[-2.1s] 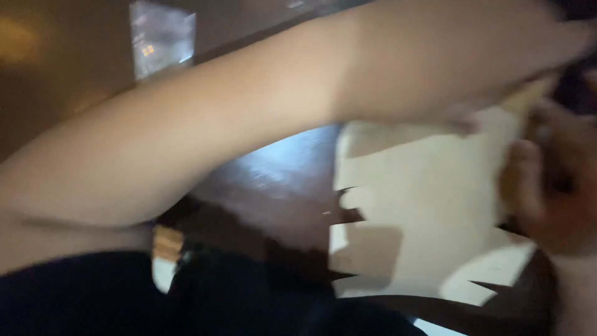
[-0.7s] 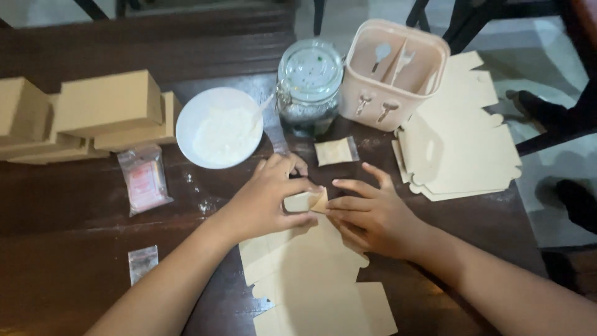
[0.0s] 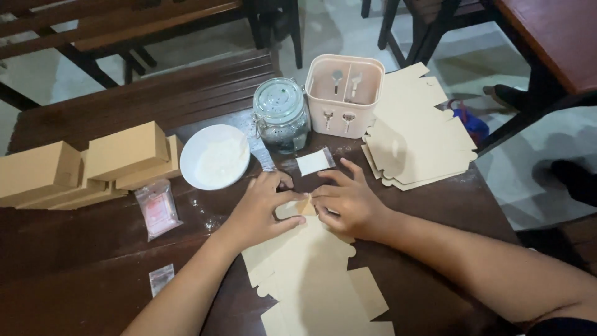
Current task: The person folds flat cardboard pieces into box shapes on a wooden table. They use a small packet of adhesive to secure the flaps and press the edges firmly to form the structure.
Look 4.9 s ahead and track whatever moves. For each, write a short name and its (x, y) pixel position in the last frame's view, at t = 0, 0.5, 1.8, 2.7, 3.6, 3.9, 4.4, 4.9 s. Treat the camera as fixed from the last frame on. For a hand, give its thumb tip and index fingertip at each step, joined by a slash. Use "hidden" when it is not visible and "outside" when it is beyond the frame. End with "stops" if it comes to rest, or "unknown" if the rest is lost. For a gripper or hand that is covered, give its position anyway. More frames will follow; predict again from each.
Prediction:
flat die-cut cardboard box blank: (308, 278) (305, 276) (301, 256) (302, 247) (303, 257) (303, 260) (301, 265) (300, 266)
left hand: (301, 221)/(303, 202) (301, 220)/(300, 202) (304, 223)/(299, 198) (305, 219)/(301, 198) (304, 219)/(300, 197) (303, 219)/(299, 198) (297, 217)/(292, 197) (297, 219)/(292, 197)
right hand: (317, 206)/(318, 208) (317, 205)/(315, 206) (309, 196)/(309, 198) (311, 200)/(314, 203) (310, 205)/(314, 208) (309, 196)/(306, 195) stops

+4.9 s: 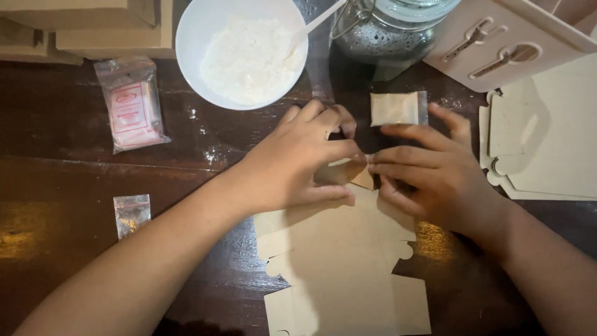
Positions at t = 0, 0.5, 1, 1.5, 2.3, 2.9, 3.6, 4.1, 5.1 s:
flat die-cut cardboard box blank: (340, 273) (341, 273) (341, 273) (341, 274) (341, 273) (341, 273) (331, 279) (328, 282) (343, 279)
left hand: (354, 203)/(354, 164) (354, 203)/(348, 172) (357, 203)/(347, 173) (357, 177)/(350, 172) (355, 187)/(350, 167) (356, 187)/(350, 168) (355, 191)/(350, 165) (354, 192)/(343, 173) (355, 192)/(340, 175)
right hand: (379, 173)/(373, 174) (378, 173)/(374, 171) (378, 170)/(371, 168) (379, 171)/(370, 173) (376, 185)/(374, 190) (377, 177)/(374, 175) (348, 236)/(372, 168) (362, 218)/(366, 168) (368, 207)/(362, 152)

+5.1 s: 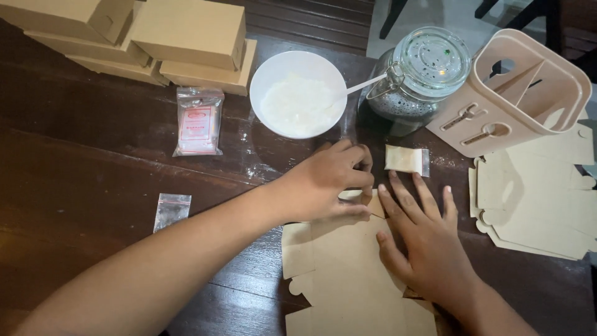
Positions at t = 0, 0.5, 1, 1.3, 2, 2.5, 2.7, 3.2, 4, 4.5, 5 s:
flat die-cut cardboard box blank: (353, 297) (353, 294) (354, 293) (353, 294) (344, 281) (344, 294) stops
left hand: (370, 218)/(359, 202) (371, 217)/(359, 198) (372, 216)/(361, 199) (370, 216)/(360, 199) (368, 198)/(370, 191) (369, 239)/(372, 193) (368, 239)/(375, 190) (370, 239)/(373, 192) (369, 240)/(370, 197) (376, 238)/(369, 193) (377, 242)/(363, 177)
right hand: (379, 234)/(377, 187) (381, 232)/(375, 195) (387, 224)/(378, 207) (386, 227)/(378, 194) (379, 235)/(376, 187) (380, 232)/(377, 192) (380, 232)/(381, 186) (381, 231)/(381, 186) (387, 229)/(380, 207) (384, 230)/(376, 202) (385, 227)/(382, 200)

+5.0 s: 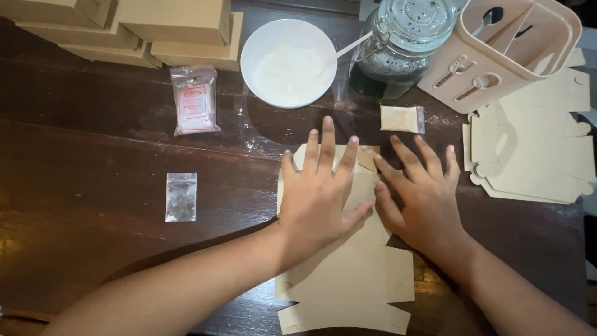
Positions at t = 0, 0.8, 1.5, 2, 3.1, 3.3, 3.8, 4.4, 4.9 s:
left hand: (373, 201)/(356, 139) (368, 190)/(375, 154) (356, 205)/(311, 142) (354, 211)/(345, 174) (362, 206)/(342, 148) (359, 199)/(339, 150) (362, 191)/(343, 148) (363, 201)/(344, 156) (359, 197)/(342, 150)
right hand: (380, 186)/(375, 161) (381, 188)/(377, 158) (375, 196)/(369, 171) (372, 198)/(368, 169) (360, 210)/(351, 171) stops

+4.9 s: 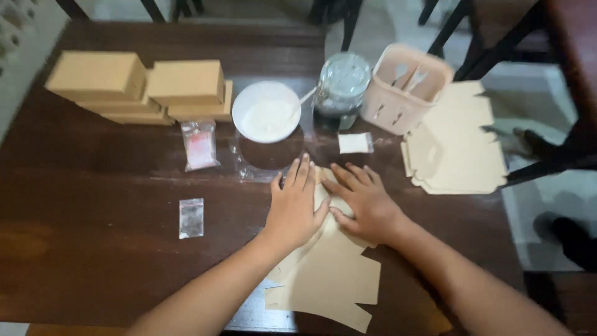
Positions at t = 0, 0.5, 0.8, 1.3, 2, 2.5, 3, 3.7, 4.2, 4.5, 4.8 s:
flat die-cut cardboard box blank: (326, 250) (332, 289) (338, 293) (335, 298) (337, 300) (336, 297) (342, 294) stops
left hand: (329, 202)/(313, 168) (325, 240)/(309, 215) (328, 250)/(311, 217) (322, 250)/(312, 233) (326, 253)/(315, 232) (330, 245)/(310, 210) (328, 251)/(313, 221) (326, 250)/(314, 224) (331, 248)/(312, 213) (330, 244)/(314, 216) (328, 246)/(312, 207)
right hand: (334, 213)/(324, 183) (337, 242)/(319, 216) (332, 258)/(322, 228) (331, 264)/(322, 233) (331, 263)/(322, 234) (332, 263)/(322, 234) (363, 263)/(373, 235) (365, 259)/(369, 235) (362, 261)/(375, 224) (362, 254)/(373, 226) (360, 261)/(376, 221)

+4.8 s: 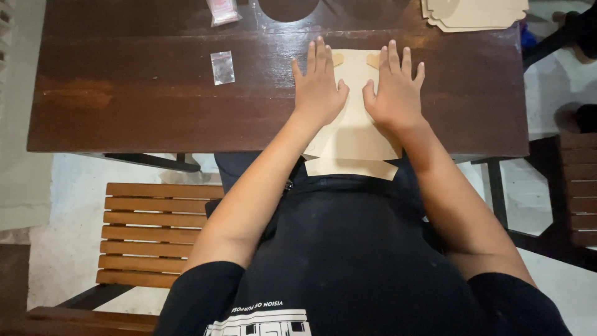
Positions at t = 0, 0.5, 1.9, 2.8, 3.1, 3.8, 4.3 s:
left hand: (342, 81)/(326, 45) (342, 83)/(327, 56) (342, 83)/(327, 59) (340, 83)/(327, 61) (340, 85)/(329, 63) (343, 82)/(326, 52) (339, 82)/(329, 59)
right hand: (370, 82)/(385, 47) (373, 81)/(381, 55) (365, 81)/(383, 55) (372, 81)/(381, 57) stops

